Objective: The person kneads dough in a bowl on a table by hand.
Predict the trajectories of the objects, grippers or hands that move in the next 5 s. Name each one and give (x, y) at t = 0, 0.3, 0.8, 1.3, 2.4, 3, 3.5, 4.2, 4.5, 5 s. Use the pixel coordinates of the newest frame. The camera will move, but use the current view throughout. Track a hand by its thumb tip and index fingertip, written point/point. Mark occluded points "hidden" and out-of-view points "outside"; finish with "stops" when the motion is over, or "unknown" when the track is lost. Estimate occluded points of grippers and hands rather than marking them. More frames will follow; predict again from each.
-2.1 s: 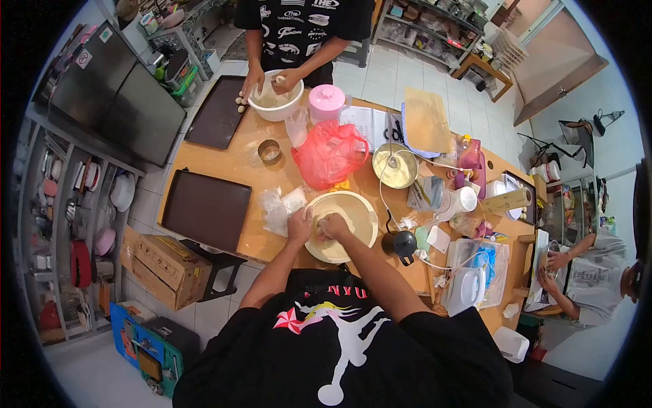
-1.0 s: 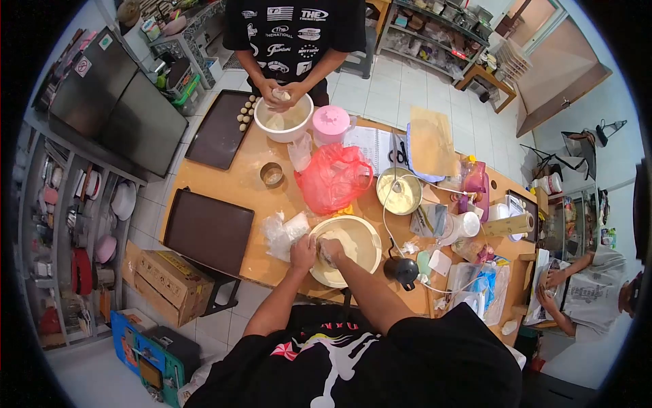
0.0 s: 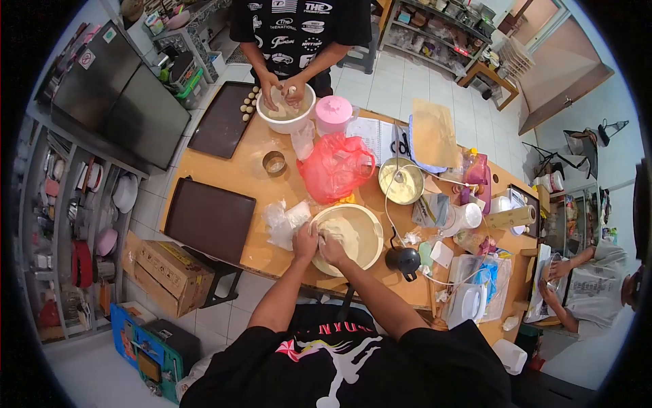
lump of pale dough: (335, 240) (334, 238) (337, 249) (333, 253) (331, 248) (332, 245) (329, 247) (338, 237) stops
right hand: (319, 236)/(318, 237) (349, 219)/(350, 220) (331, 255)/(331, 248) (337, 260)/(340, 253) (336, 236)/(334, 243) (342, 228)/(332, 241) (332, 229)/(331, 241) (325, 216)/(321, 228) (332, 214)/(324, 217) (347, 230)/(353, 227)

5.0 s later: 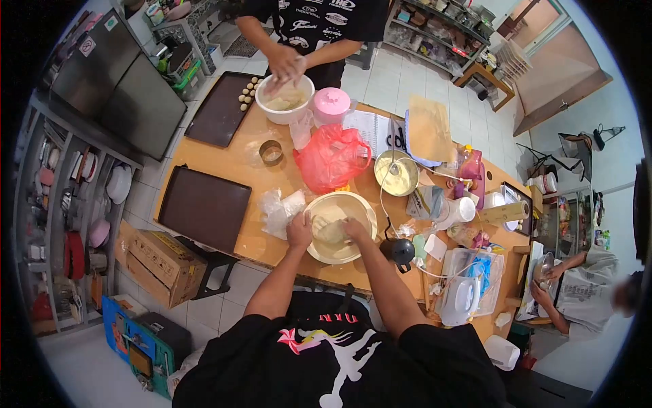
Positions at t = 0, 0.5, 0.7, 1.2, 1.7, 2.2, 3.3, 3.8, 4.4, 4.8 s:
lump of pale dough: (331, 230) (328, 234) (331, 235) (345, 236) (332, 228) (339, 217) (332, 232) (333, 232) (331, 230) (331, 220)
right hand: (342, 221)/(348, 218) (331, 239)/(339, 226) (335, 237)/(343, 227) (339, 236)/(351, 232) (324, 225)/(334, 216) (331, 211)/(341, 213) (324, 239)/(343, 225) (328, 231)/(340, 216) (323, 229)/(326, 217) (325, 214)/(330, 209)

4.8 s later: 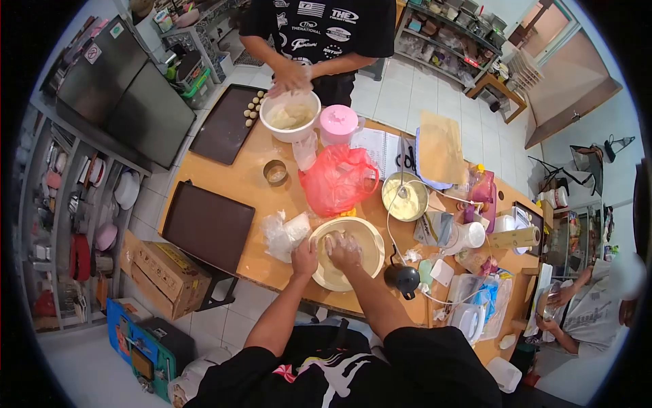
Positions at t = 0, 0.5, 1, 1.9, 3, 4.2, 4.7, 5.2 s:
lump of pale dough: (335, 246) (341, 244) (342, 270) (340, 253) (335, 261) stops
right hand: (329, 240)/(335, 234) (337, 231)/(343, 234) (336, 275)/(343, 266) (331, 245)/(341, 242) (329, 256)/(335, 258) (350, 260)/(354, 245) (330, 274)/(337, 264) (324, 260)/(331, 258)

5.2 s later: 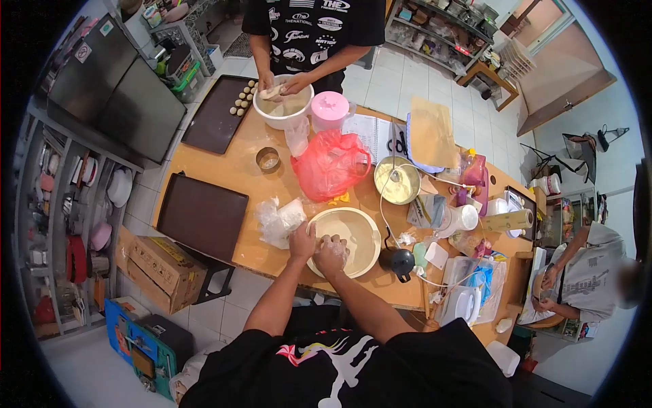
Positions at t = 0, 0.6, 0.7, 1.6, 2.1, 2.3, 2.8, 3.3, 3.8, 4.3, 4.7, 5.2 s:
lump of pale dough: (330, 248) (329, 240) (332, 238) (339, 248) (327, 244) (329, 243) (335, 244) (334, 241) (335, 243) (328, 237) (328, 234) (330, 239)
right hand: (319, 245)/(326, 243) (322, 225)/(327, 228) (326, 223)/(332, 227) (340, 263)/(338, 260) (329, 250)/(333, 242) (331, 255)/(333, 244) (340, 268)/(342, 255) (326, 266)/(325, 260) (344, 256)/(342, 244) (332, 240)/(334, 230) (326, 240)/(332, 228) (317, 241)/(318, 243)

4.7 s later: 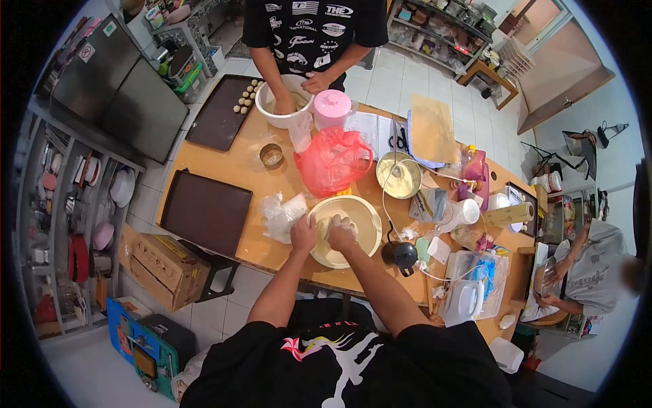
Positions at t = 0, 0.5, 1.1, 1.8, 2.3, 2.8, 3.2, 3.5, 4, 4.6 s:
right hand: (330, 234)/(335, 222) (321, 235)/(321, 237) (317, 228)/(317, 229) (345, 241)/(352, 245) (332, 235)/(337, 233) (329, 220)/(337, 222) (331, 238)/(334, 228) (329, 254)/(330, 227) (328, 250)/(320, 224) (332, 252)/(330, 237)

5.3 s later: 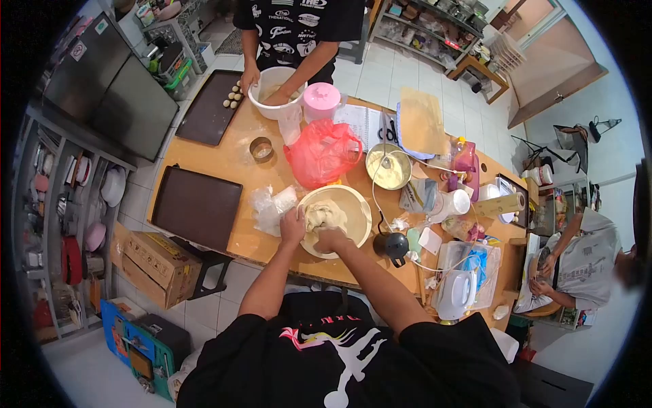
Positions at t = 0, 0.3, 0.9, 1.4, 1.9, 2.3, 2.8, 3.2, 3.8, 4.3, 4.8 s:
lump of pale dough: (324, 217) (325, 218) (324, 217) (324, 218) (322, 219) (318, 219) (321, 235) (322, 229) (330, 230) (344, 226) (334, 229)
right hand: (320, 244)/(321, 237) (326, 234)/(325, 230) (326, 240)/(318, 220) (321, 241)/(316, 224) (337, 212)/(344, 209) (314, 228)/(316, 219) (318, 247)/(326, 226) (317, 233)/(326, 223) (326, 227)/(339, 217) (343, 232)/(347, 211) (325, 228)/(335, 221)

